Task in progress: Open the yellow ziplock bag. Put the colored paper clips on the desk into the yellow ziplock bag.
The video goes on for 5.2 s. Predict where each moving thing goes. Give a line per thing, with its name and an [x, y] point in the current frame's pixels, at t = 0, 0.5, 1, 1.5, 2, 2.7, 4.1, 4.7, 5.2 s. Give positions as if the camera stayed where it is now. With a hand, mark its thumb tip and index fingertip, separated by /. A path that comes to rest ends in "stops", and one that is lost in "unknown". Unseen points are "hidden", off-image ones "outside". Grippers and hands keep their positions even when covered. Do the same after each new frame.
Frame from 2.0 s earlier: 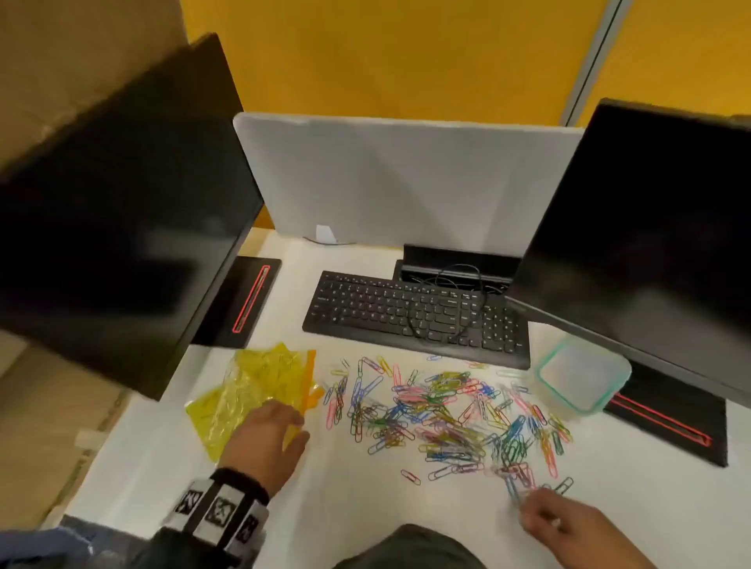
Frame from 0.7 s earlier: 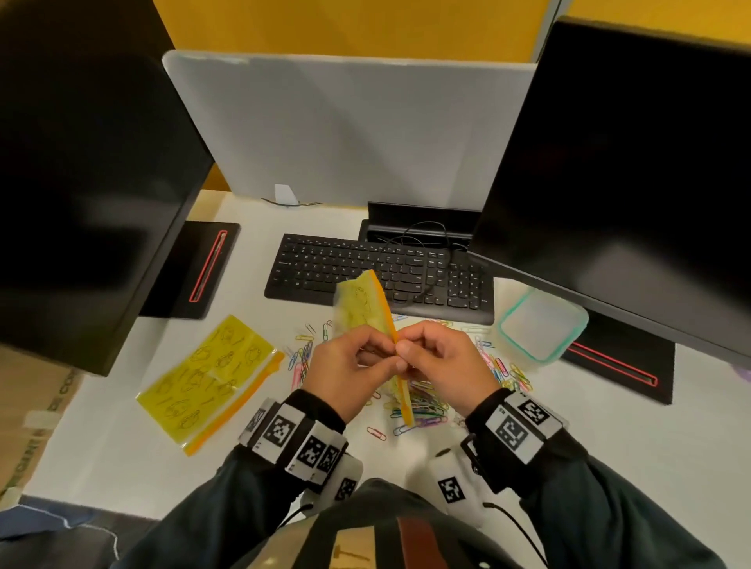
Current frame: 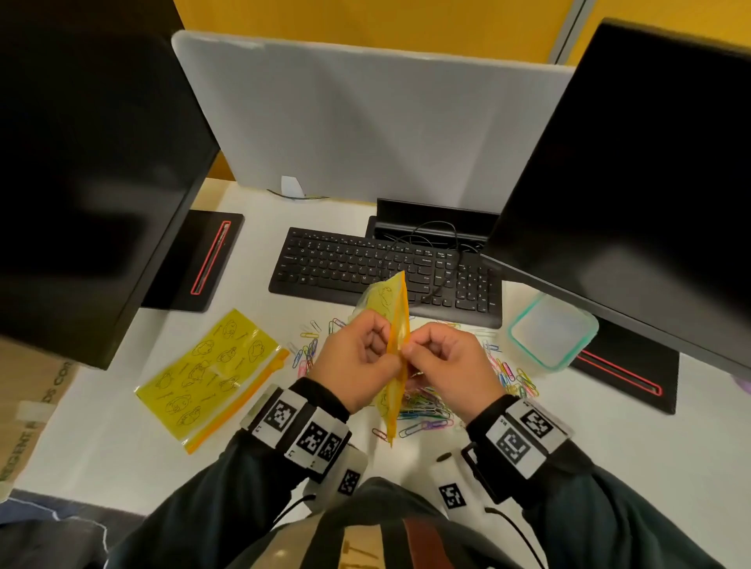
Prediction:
yellow ziplock bag: [390, 334] [382, 325] [392, 343] [362, 346] [379, 391] [399, 388] [399, 385] [396, 397] [402, 405]
colored paper clips: [425, 405] [425, 405] [425, 405] [425, 405] [425, 405] [425, 405] [425, 405] [425, 405] [413, 359]
left hand: [399, 359]/[394, 346] [371, 328]/[370, 321] [369, 343]/[372, 328] [343, 346]/[342, 350] [359, 396]/[364, 399] [389, 393]/[393, 394] [377, 389]/[388, 381] [373, 404]/[379, 406] [391, 398]/[397, 399]
right hand: [403, 348]/[403, 356] [405, 353]/[388, 342] [434, 365]/[390, 345] [427, 394]/[436, 350] [490, 420]/[484, 384] [453, 372]/[460, 366] [471, 458]/[497, 399] [473, 410]/[472, 415] [407, 370]/[403, 369]

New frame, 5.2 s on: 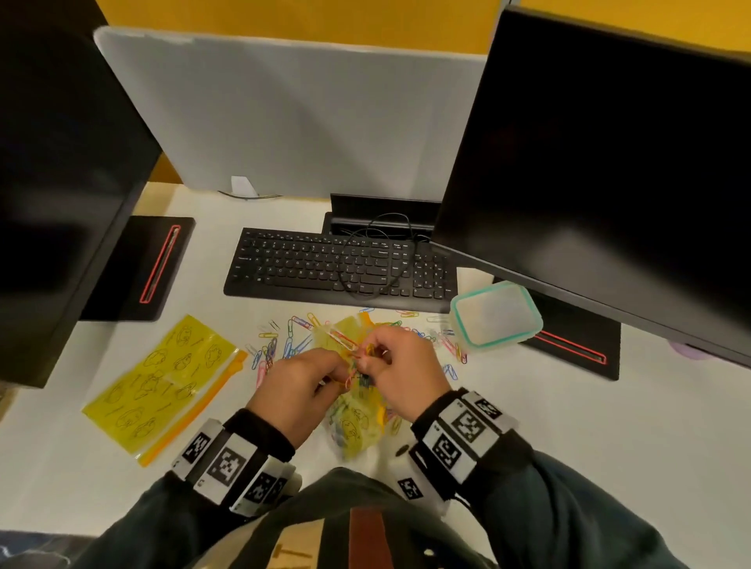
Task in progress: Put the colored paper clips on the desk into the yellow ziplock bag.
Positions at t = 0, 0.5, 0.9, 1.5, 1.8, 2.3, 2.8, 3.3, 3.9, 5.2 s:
yellow ziplock bag: [354, 393] [349, 370] [353, 367] [351, 365] [346, 356] [350, 361] [344, 367] [349, 368] [333, 349] [334, 362]
clear plastic container with teal rim: [495, 317] [511, 308] [542, 335] [545, 355] stops
colored paper clips: [347, 343] [399, 361] [399, 361] [399, 361] [399, 361] [399, 361] [399, 361] [393, 340] [377, 378] [377, 378]
left hand: [343, 387]/[348, 387] [330, 377]/[335, 378] [332, 374]/[337, 375] [329, 372]/[334, 373] [322, 366]/[328, 367] [325, 372]/[331, 371] [316, 379]/[322, 379] [329, 381]/[334, 381] [309, 363]/[306, 361] [312, 375]/[310, 376]
right hand: [358, 358]/[354, 358] [456, 342]/[445, 296] [489, 371]/[485, 332] [464, 401]/[452, 392] [428, 356]/[430, 310] [436, 398]/[455, 339] [425, 375]/[419, 370] [396, 342]/[393, 344] [468, 371]/[460, 322] [416, 375]/[407, 369]

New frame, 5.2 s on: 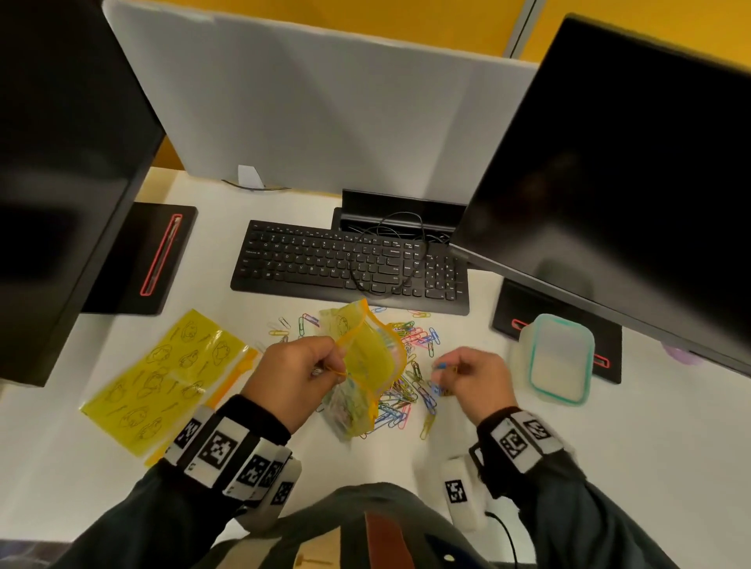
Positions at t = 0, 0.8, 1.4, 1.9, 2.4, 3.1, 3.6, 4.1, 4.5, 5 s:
yellow ziplock bag: [364, 365] [350, 359] [352, 354] [351, 352] [357, 362] [348, 355] [349, 353] [345, 353] stops
colored paper clips: [405, 381] [405, 381] [405, 381] [412, 370] [382, 382] [382, 382] [413, 364] [383, 374] [383, 374] [423, 352]
left hand: [339, 378]/[341, 379] [327, 370]/[328, 370] [328, 369]/[329, 363] [326, 367]/[327, 369] [342, 370]/[345, 372] [327, 370]/[326, 371] [329, 367]/[332, 368] [325, 367]/[324, 368] [319, 365]/[319, 366] [325, 365]/[325, 368]
right hand: [437, 377]/[432, 372] [423, 343]/[415, 310] [417, 404]/[429, 350] [427, 372]/[418, 367] [374, 342]/[369, 331] [400, 383]/[400, 364] [420, 362]/[414, 360] [404, 345]/[406, 308] [395, 363]/[385, 330] [431, 356]/[422, 355]

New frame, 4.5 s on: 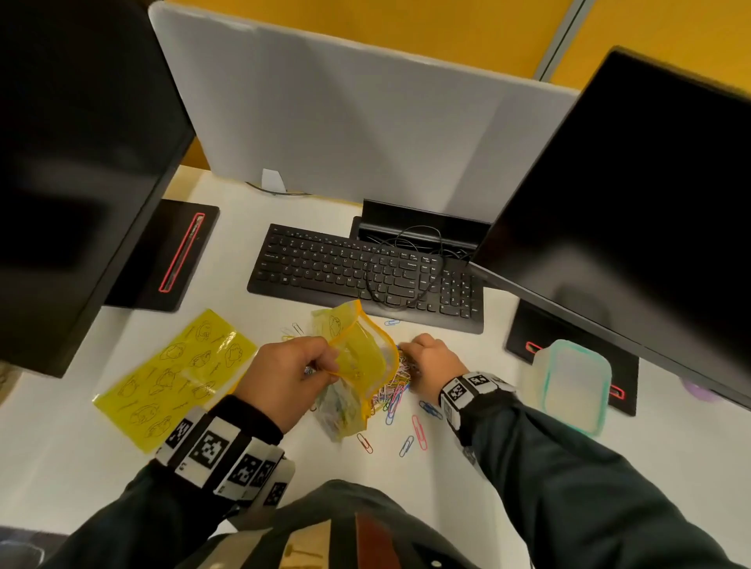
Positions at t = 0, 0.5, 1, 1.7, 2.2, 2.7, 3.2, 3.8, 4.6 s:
yellow ziplock bag: [354, 366] [359, 366] [373, 375] [361, 364] [353, 362] [355, 361] [337, 356] [349, 360] [336, 344]
colored paper clips: [393, 387] [439, 372] [400, 407] [400, 407] [410, 387] [378, 397] [378, 397] [413, 359] [351, 392]
left hand: [333, 377]/[335, 379] [340, 378]/[342, 382] [350, 385]/[353, 389] [336, 378]/[337, 379] [327, 375]/[329, 375] [330, 374]/[330, 374] [314, 370]/[311, 369] [325, 371]/[325, 371] [316, 361]/[314, 350]
right hand: [406, 378]/[398, 343] [445, 375]/[436, 373] [415, 363]/[423, 330] [397, 392]/[400, 369] [424, 384]/[414, 386] [413, 342]/[407, 307] [383, 374]/[374, 353] [419, 376]/[418, 367] [424, 426]/[428, 400]

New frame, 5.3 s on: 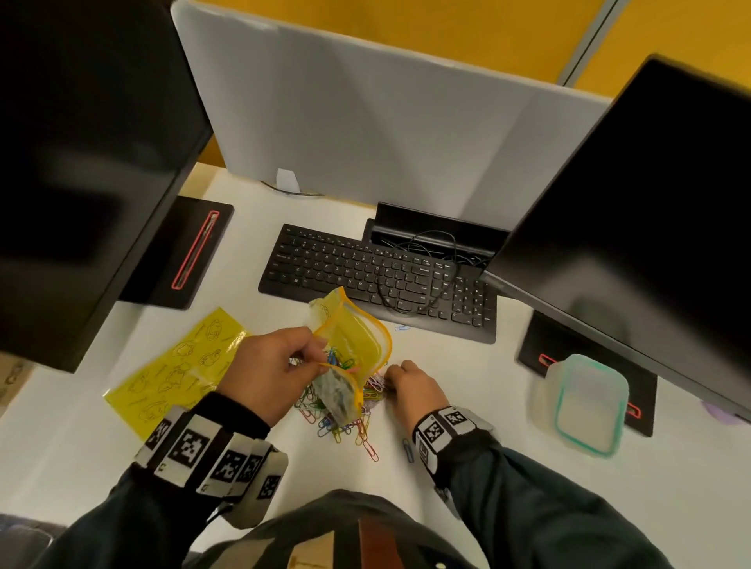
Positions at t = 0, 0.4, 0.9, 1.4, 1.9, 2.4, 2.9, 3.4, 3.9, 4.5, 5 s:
yellow ziplock bag: [347, 353] [349, 357] [362, 366] [330, 352] [337, 357] [360, 368] [335, 350] [324, 348] [333, 353] [367, 363] [408, 376]
colored paper clips: [352, 413] [408, 384] [362, 422] [362, 422] [362, 422] [400, 355] [330, 391] stops
left hand: [320, 369]/[318, 367] [325, 373]/[327, 372] [336, 380]/[338, 382] [307, 367]/[310, 359] [313, 372]/[313, 370] [336, 381]/[340, 381] [310, 367]/[310, 367] [300, 364]/[299, 367] [309, 368]/[310, 368] [346, 376]/[348, 379] [297, 362]/[314, 313]
right hand: [397, 384]/[389, 375] [410, 380]/[412, 386] [418, 313]/[408, 300] [377, 400]/[372, 354] [388, 393]/[384, 375] [396, 355]/[387, 351] [411, 464]/[423, 459] [351, 437]/[370, 350] [383, 388]/[378, 383] [389, 343]/[378, 336] [436, 364]/[425, 346]

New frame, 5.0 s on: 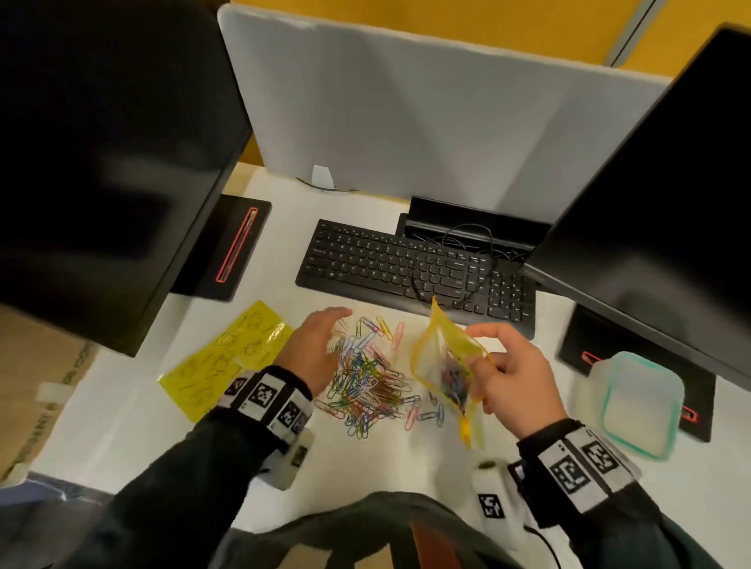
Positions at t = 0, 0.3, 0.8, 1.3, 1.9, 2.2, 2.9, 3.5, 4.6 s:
yellow ziplock bag: [447, 368] [485, 373] [499, 381] [483, 387] [490, 394] [486, 393] [459, 390] [479, 387] [480, 390]
yellow ziplock bag: [227, 357] [227, 357] [227, 352] [220, 346] [247, 328] stops
left hand: [336, 353]/[352, 305] [326, 391]/[353, 319] [308, 365]/[310, 329] [303, 363]/[300, 324] [328, 359]/[350, 308] [357, 353]/[369, 322] [403, 342]/[418, 337] [370, 380]/[375, 347] [339, 365]/[347, 353]
right hand: [476, 357]/[465, 338] [507, 366]/[502, 352] [521, 376]/[516, 362] [505, 382]/[500, 368] [513, 389]/[507, 377] [503, 386]/[497, 374] [471, 388]/[468, 367] [508, 387]/[493, 366] [500, 390]/[491, 371]

